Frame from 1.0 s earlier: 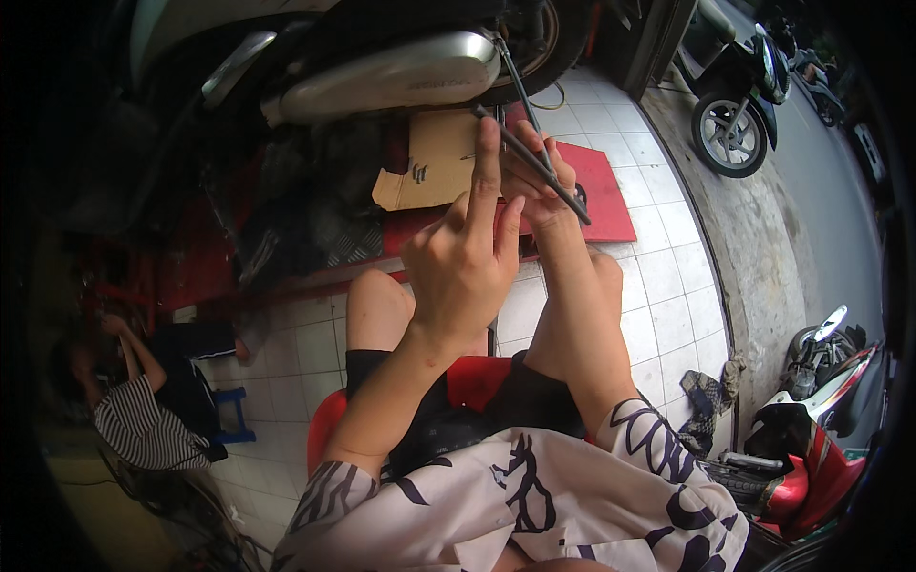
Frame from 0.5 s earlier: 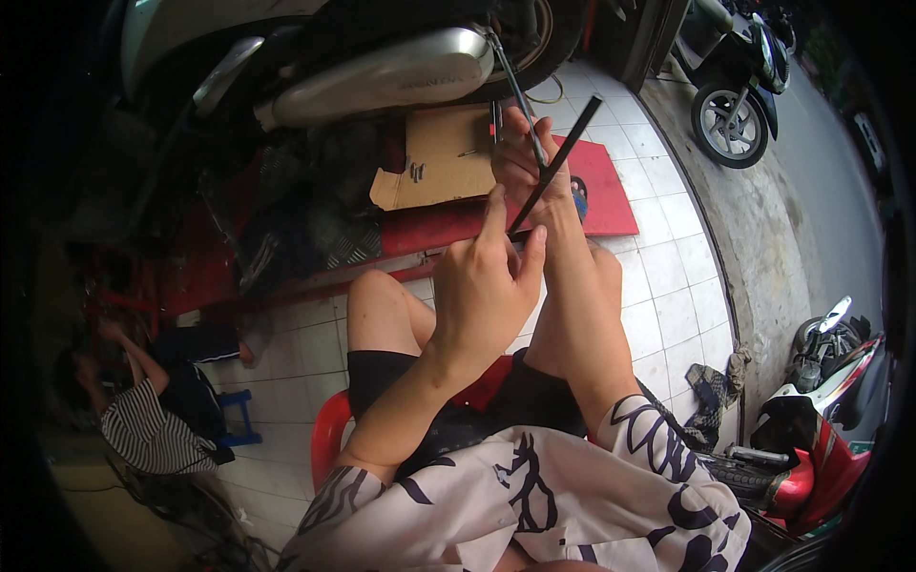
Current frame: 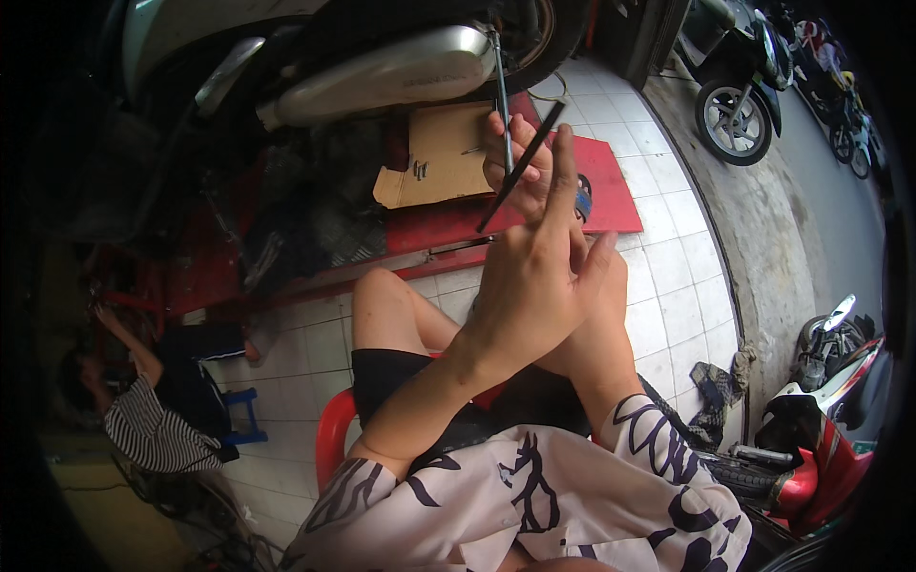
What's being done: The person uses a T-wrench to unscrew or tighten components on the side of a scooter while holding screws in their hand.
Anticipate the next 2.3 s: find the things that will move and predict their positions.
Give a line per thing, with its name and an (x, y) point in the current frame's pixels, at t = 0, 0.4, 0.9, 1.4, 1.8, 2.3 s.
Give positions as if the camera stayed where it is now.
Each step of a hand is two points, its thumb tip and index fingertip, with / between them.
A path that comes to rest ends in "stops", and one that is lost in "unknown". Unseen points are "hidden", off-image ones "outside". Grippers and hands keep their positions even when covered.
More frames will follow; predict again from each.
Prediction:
metal T-handle socket wrench: (507, 136) (567, 140) (589, 152) (490, 152) (405, 106) (408, 116)
small metal bolt: hidden (497, 30) (494, 109) (443, 143) hidden hidden
left hand: (595, 235)/(567, 150) (484, 49)/(477, 39) (485, 122)/(478, 118) (515, 269)/(513, 246) (417, 181)/(417, 189) (399, 190)/(392, 197)
right hand: (523, 115)/(504, 126) (559, 134)/(557, 144) (578, 128)/(572, 133) (484, 149)/(480, 168) (405, 79)/(396, 94) (412, 81)/(408, 98)

